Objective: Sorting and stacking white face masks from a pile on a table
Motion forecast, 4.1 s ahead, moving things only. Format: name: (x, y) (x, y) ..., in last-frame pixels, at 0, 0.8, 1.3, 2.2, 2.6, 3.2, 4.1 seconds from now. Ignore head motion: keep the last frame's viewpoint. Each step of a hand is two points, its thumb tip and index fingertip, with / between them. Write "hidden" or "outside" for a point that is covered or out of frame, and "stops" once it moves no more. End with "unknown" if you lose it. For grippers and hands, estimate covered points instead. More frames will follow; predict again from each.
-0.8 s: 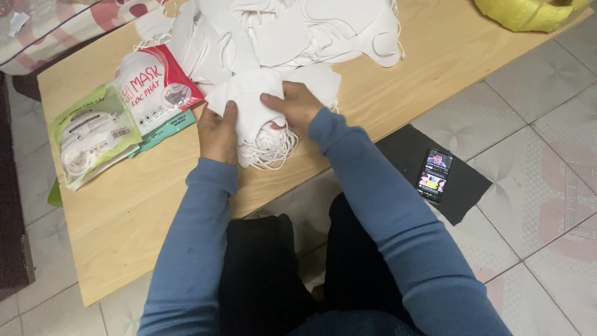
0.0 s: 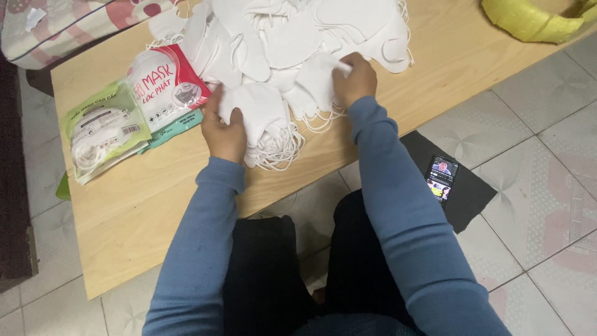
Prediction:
small bunch of white face masks: (317, 84) (314, 90) (317, 82) (291, 80) (279, 83) (285, 58) (276, 74)
left hand: (235, 110)/(217, 85) (231, 104)/(205, 80) (234, 107)/(234, 94) (227, 101)/(237, 100) (227, 88)/(240, 95) (222, 94)/(234, 115) (233, 96)/(234, 83)
right hand: (337, 70)/(342, 62) (323, 81)/(338, 66) (334, 79)/(342, 72) (308, 76)/(312, 73) (295, 81)/(298, 78) (321, 55)/(315, 48) (297, 73)/(299, 65)

